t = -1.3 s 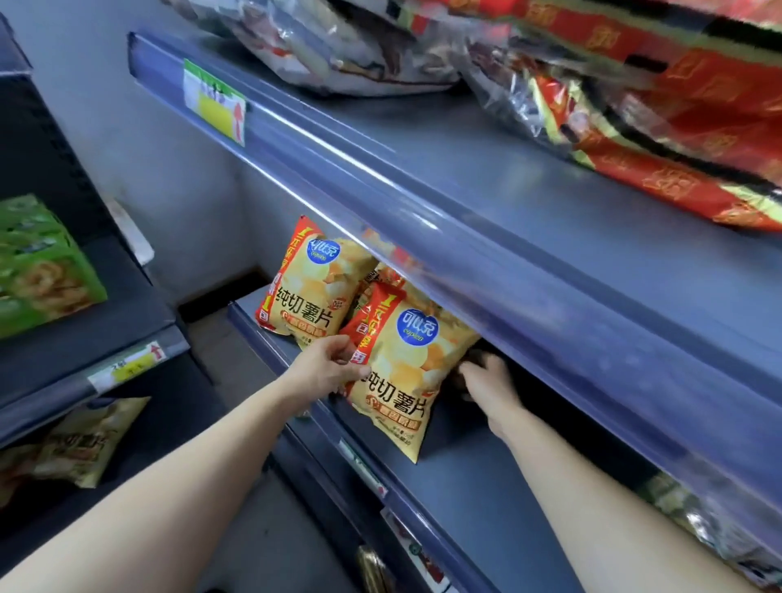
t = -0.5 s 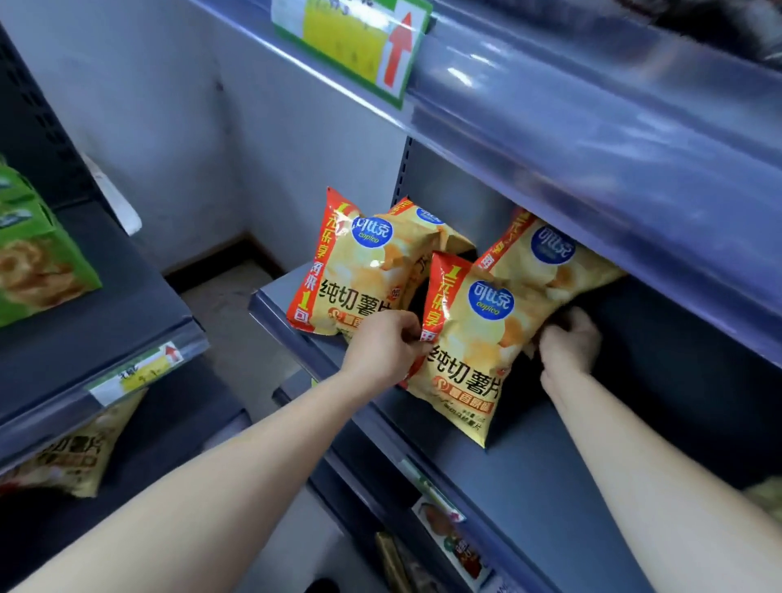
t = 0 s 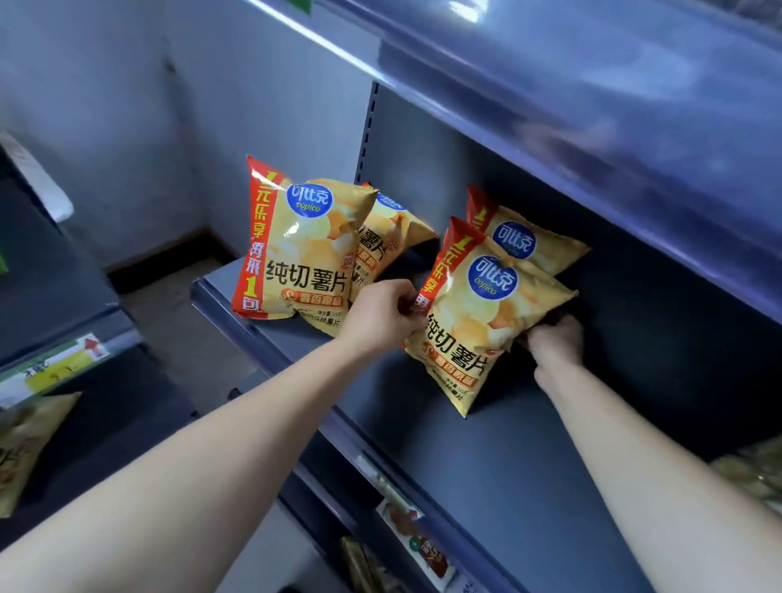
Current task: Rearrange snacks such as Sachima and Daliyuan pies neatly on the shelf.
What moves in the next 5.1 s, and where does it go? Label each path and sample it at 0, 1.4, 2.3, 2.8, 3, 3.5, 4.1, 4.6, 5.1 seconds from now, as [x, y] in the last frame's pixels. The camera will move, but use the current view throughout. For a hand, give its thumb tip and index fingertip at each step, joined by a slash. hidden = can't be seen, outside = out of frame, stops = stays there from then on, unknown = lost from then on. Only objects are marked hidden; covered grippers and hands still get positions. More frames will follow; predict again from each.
yellow Copico potato chip bag: [480, 312] [483, 364] [482, 324] [482, 324] [482, 324] [492, 350] [482, 376] [505, 348] [516, 339]
yellow Copico potato chip bag: [519, 251] [559, 283] stops
yellow Copico potato chip bag: [303, 248] [293, 240] [313, 259] [353, 263] [371, 266] [407, 265] [421, 281] [414, 262] [404, 263]
yellow Copico potato chip bag: [389, 235] [389, 235] [389, 225] [443, 221] [453, 222] [456, 203] stops
left hand: [426, 317]/[415, 311] [409, 243]/[415, 213] [304, 268]/[276, 229] [334, 274]/[324, 233] [344, 273]/[342, 233] [369, 279]/[380, 233] [398, 314]/[398, 240] [404, 286]/[396, 234] [381, 268]/[387, 237]
right hand: [524, 316]/[536, 299] [516, 312]/[514, 306] [373, 273]/[373, 273] [426, 293]/[431, 286] [428, 292]/[440, 286] [470, 267]/[494, 250] [485, 325]/[576, 339] [502, 318]/[601, 332] [504, 323]/[605, 333]

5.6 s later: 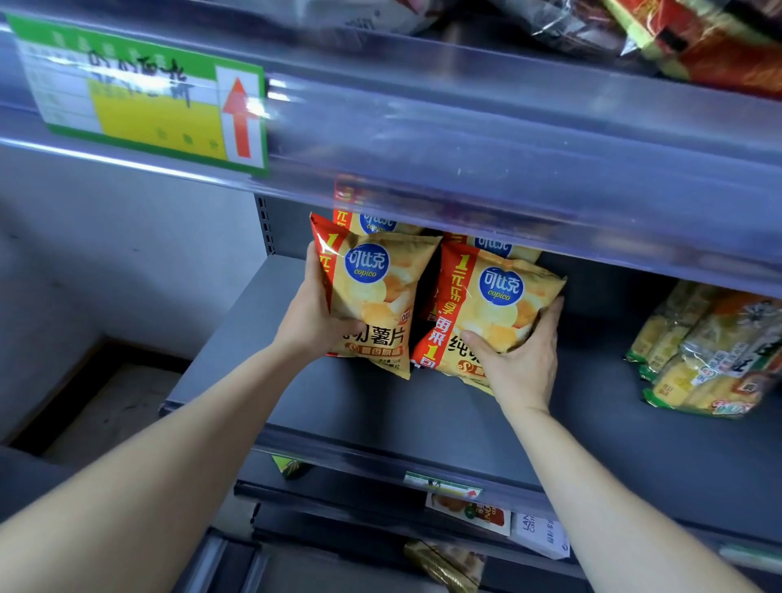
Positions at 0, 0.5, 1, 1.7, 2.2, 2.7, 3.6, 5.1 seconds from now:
red Want Want rice cracker bag: hidden hidden hidden outside outside outside [751, 79] outside
left hand: [361, 334]/[322, 242] [360, 329]/[324, 249] [360, 347]/[315, 290] [346, 416]/[319, 371] [350, 462]/[333, 385] unknown
right hand: [461, 332]/[554, 292] [462, 337]/[547, 294] [480, 357]/[549, 315] [494, 427]/[505, 385] [618, 525]/[588, 440] unknown

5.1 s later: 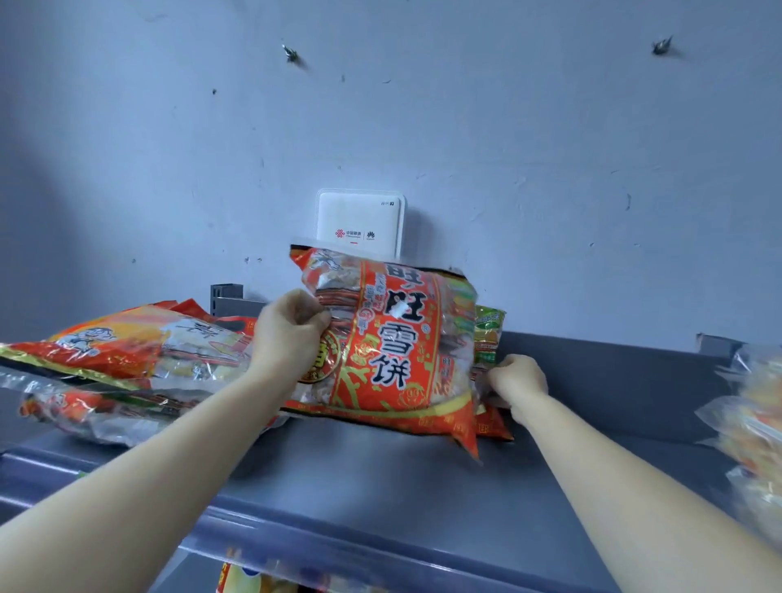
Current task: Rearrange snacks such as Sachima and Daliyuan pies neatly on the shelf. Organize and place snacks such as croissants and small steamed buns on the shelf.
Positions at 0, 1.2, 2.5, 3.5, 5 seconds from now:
red Want Want rice cracker bag: [385, 346] [425, 381] [353, 364] stops
orange and clear rice cracker bag: [141, 355] [141, 355] [170, 364] [173, 352] [257, 328]
orange and clear rice cracker bag: [104, 416] [104, 416] [173, 442] [287, 344] [337, 340]
left hand: [328, 310]/[324, 316] [347, 336]/[318, 287] [121, 327]/[91, 353] [70, 329]/[68, 334] [228, 371]/[204, 333]
right hand: [489, 382]/[487, 377] [407, 312]/[435, 277] [292, 354]/[287, 363] [321, 256]/[312, 248] [352, 281]/[349, 262]

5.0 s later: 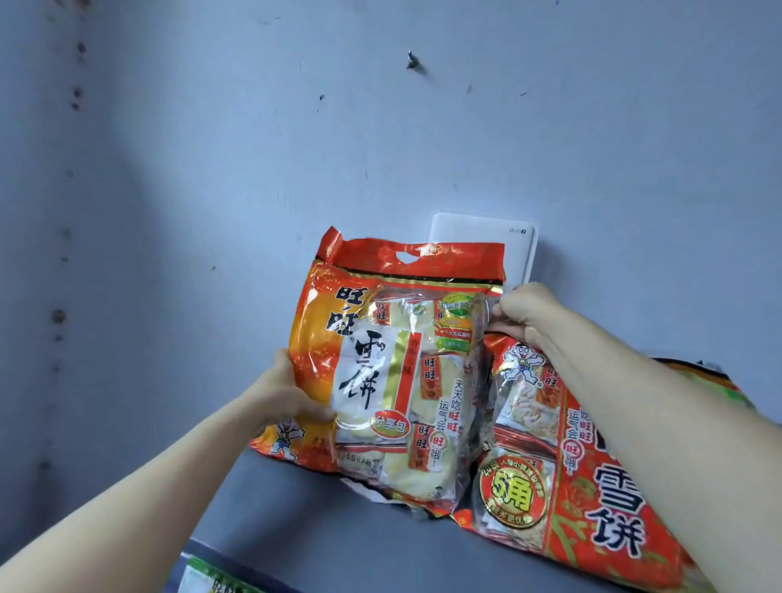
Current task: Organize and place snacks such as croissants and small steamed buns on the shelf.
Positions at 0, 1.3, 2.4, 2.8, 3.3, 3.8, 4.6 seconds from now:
red Want Want rice cracker bag: [599, 477] [599, 503] [591, 466] [602, 464] [580, 458] stops
orange and clear rice cracker bag: [385, 373] [400, 363] [741, 338] stops
orange and clear rice cracker bag: [479, 397] [480, 376] hidden hidden hidden hidden hidden
left hand: [340, 418]/[307, 366] [395, 444]/[421, 358] [504, 514]/[527, 396] [542, 510]/[554, 391] outside outside outside
right hand: [492, 323]/[495, 301] [502, 381]/[503, 353] [597, 399]/[599, 360] [649, 445]/[654, 372] outside outside outside

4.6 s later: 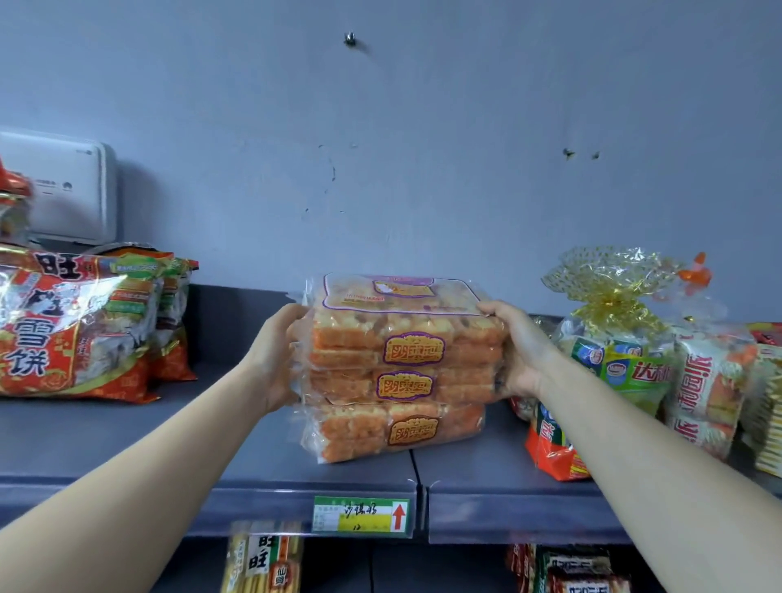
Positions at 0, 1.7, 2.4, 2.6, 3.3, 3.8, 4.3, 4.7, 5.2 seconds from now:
purple-label Sachima pack: [401, 322] [368, 428] [375, 419] [374, 414] [373, 418] [368, 422] [371, 405] [380, 385] [379, 380]
purple-label Sachima pack: [401, 384] [360, 314] [366, 334] [351, 327] [348, 328] [354, 329] [380, 322] [386, 325] [377, 324]
red-label Sachima pack: [397, 429] hidden [372, 317] [384, 317] [360, 317] [374, 311] stops
left hand: [314, 314]/[330, 338] [386, 411]/[376, 306] [386, 411]/[373, 330] [387, 413]/[377, 342] [375, 429]/[372, 340] [380, 434]/[372, 342] [358, 406]/[368, 333] [375, 378]/[378, 322] [338, 361]/[298, 281]

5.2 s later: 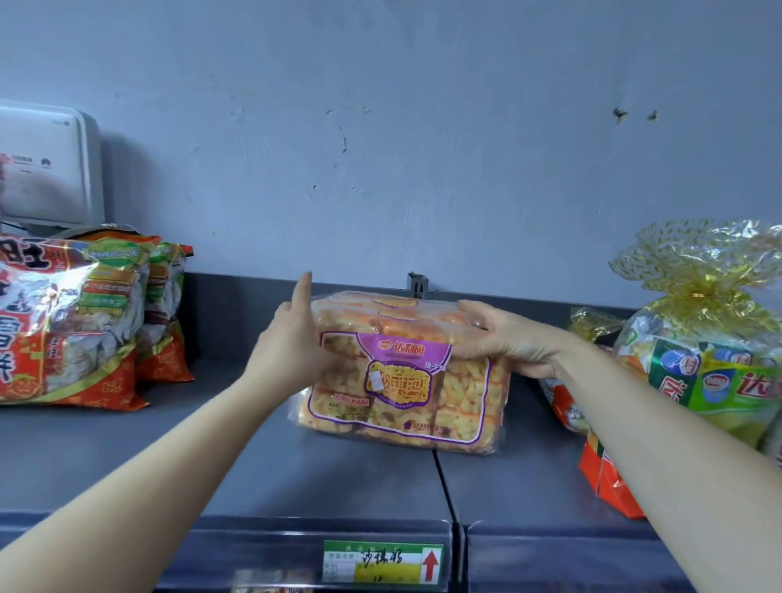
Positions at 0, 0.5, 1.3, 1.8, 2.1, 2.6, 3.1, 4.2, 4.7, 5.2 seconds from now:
green Daliyuan pie bag with gold top: [696, 385] [696, 385] [696, 385] [696, 385] [696, 385] [696, 385] [710, 413] [628, 406] stops
orange Daliyuan pie bag with handle: hidden outside outside outside outside outside outside [774, 415] [760, 415] [760, 413]
left hand: [352, 363]/[304, 268] [349, 419]/[352, 375] [350, 381]/[344, 296] [344, 378]/[350, 291] [351, 377]/[366, 301] [591, 380]/[559, 288] [695, 425]/[626, 352] [781, 381]/[721, 341] outside/[719, 353] outside/[725, 347]
right hand: [452, 355]/[445, 309] [443, 380]/[441, 359] [439, 359]/[453, 305] [437, 369]/[447, 302] [414, 365]/[418, 302] [615, 238]/[624, 215] outside outside unknown

